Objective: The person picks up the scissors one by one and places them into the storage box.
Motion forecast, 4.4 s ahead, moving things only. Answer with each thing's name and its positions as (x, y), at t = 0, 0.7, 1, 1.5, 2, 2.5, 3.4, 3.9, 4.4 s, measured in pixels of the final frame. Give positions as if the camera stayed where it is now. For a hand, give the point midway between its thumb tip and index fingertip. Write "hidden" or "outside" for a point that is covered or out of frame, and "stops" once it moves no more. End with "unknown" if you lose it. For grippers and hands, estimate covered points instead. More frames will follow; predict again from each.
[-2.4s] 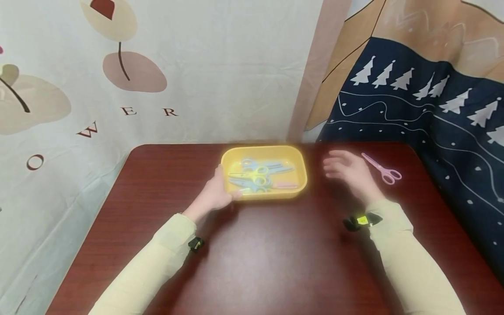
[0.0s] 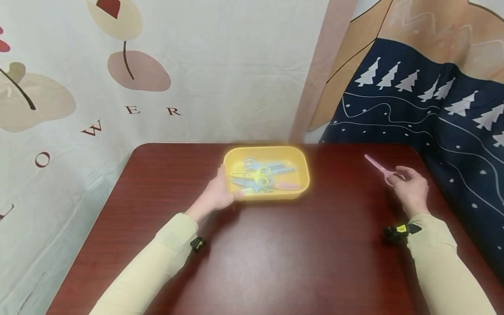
pink scissors: (386, 171) (386, 172) (386, 172) (386, 172) (384, 172) (384, 173) (380, 173) (376, 170) (373, 167)
right hand: (388, 170) (388, 171) (389, 171) (389, 174) (386, 177) (389, 174) (387, 173) (381, 170) (376, 167)

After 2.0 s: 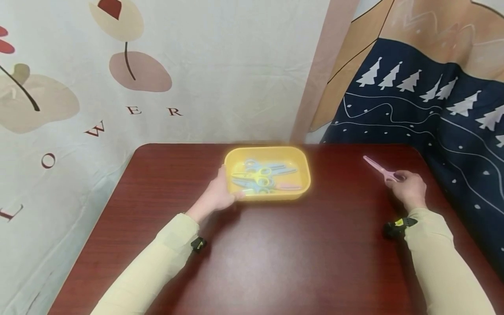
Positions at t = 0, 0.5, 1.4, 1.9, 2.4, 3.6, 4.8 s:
pink scissors: (386, 172) (385, 173) (381, 173) (378, 170) (375, 168) (363, 160) (341, 158)
right hand: (387, 177) (390, 174) (388, 174) (383, 170) (377, 167) (366, 160) (345, 158)

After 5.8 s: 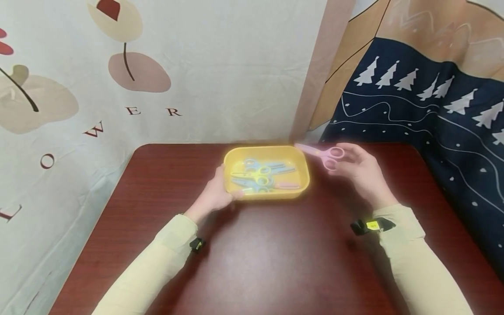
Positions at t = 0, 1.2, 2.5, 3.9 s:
pink scissors: (322, 154) (295, 153) (277, 159) hidden
right hand: (326, 152) (296, 153) (279, 153) unknown

